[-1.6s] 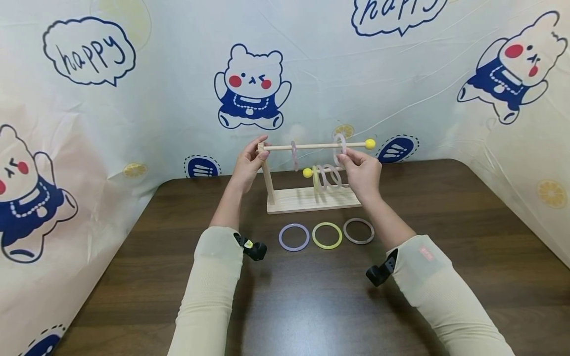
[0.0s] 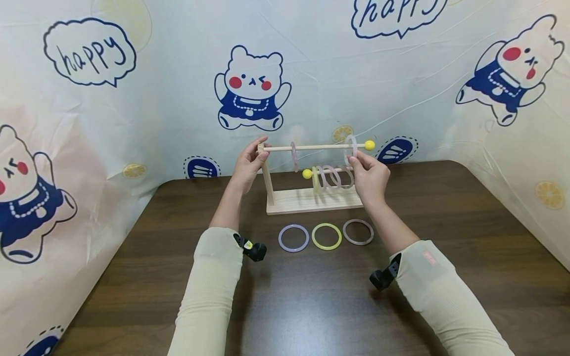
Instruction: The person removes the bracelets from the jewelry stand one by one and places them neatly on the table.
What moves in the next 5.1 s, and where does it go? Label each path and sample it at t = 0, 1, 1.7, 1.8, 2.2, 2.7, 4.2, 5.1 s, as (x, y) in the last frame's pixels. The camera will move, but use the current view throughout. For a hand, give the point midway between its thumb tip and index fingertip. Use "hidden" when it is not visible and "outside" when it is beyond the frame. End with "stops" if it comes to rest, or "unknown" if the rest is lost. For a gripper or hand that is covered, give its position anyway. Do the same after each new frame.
pale lavender bangle: (351, 151) (359, 150) (364, 149) (365, 149) (368, 150) (373, 150) (386, 149) (390, 159)
right hand: (344, 153) (351, 153) (356, 152) (356, 152) (359, 153) (362, 153) (381, 153) (389, 161)

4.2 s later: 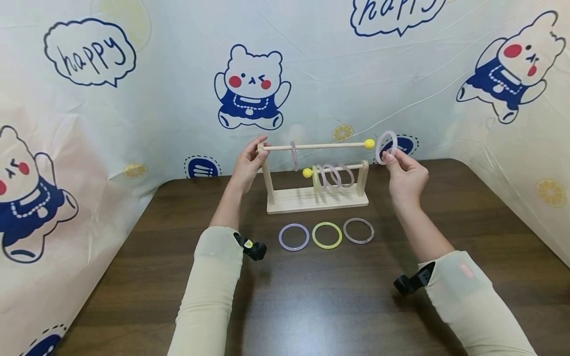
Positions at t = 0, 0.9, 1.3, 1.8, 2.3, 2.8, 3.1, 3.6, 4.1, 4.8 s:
pale lavender bangle: (386, 147) (390, 158) (394, 163) (392, 174) (386, 190) (384, 205) (385, 212) (388, 221) (391, 225) (390, 228)
right hand: (381, 151) (389, 160) (394, 164) (395, 172) (388, 186) (387, 200) (387, 206) (388, 215) (391, 220) (394, 225)

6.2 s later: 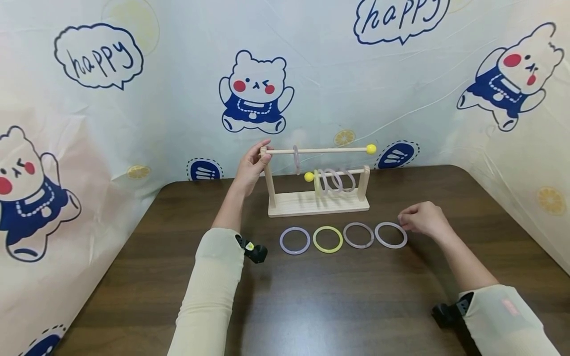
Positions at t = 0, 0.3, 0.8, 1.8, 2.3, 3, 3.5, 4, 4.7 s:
right hand: (392, 219) (388, 209) (380, 197) (355, 184) (339, 176) (310, 168) (298, 164) (292, 161) (289, 162)

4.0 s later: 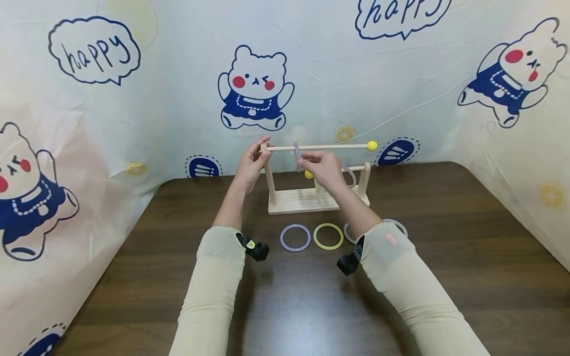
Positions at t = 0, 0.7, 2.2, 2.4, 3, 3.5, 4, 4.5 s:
translucent dusty pink bangle: (297, 156) (297, 156) (301, 150) (302, 148) (308, 148) (314, 148) (318, 148) (325, 148)
right hand: (292, 158) (289, 160) (293, 154) (295, 153) (301, 153) (307, 153) (312, 154) (319, 154)

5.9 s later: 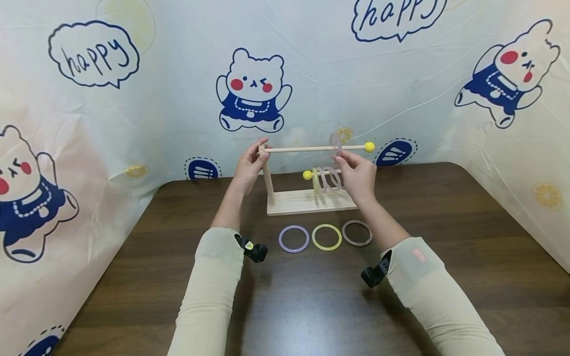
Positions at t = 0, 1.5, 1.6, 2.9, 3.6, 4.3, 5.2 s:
translucent dusty pink bangle: (337, 147) (352, 149) (354, 149) (373, 151) (386, 156) (397, 157) (398, 174)
right hand: (329, 153) (343, 155) (344, 156) (364, 151) (382, 155) (400, 157) (399, 174)

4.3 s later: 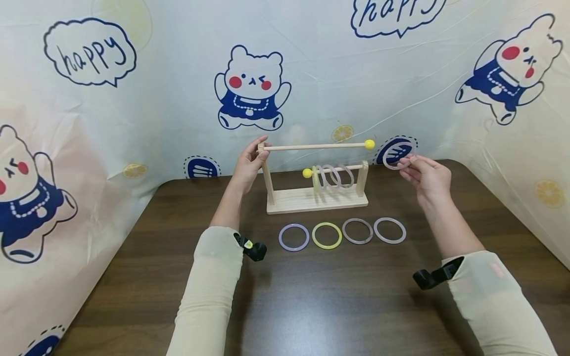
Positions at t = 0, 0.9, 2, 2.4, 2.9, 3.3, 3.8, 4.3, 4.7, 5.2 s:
translucent dusty pink bangle: (397, 155) (398, 172) (420, 195) (423, 203) (426, 212) (427, 219) (426, 224) (425, 226) stops
right hand: (400, 155) (399, 172) (424, 195) (427, 203) (432, 212) (433, 218) (432, 222) (429, 231) stops

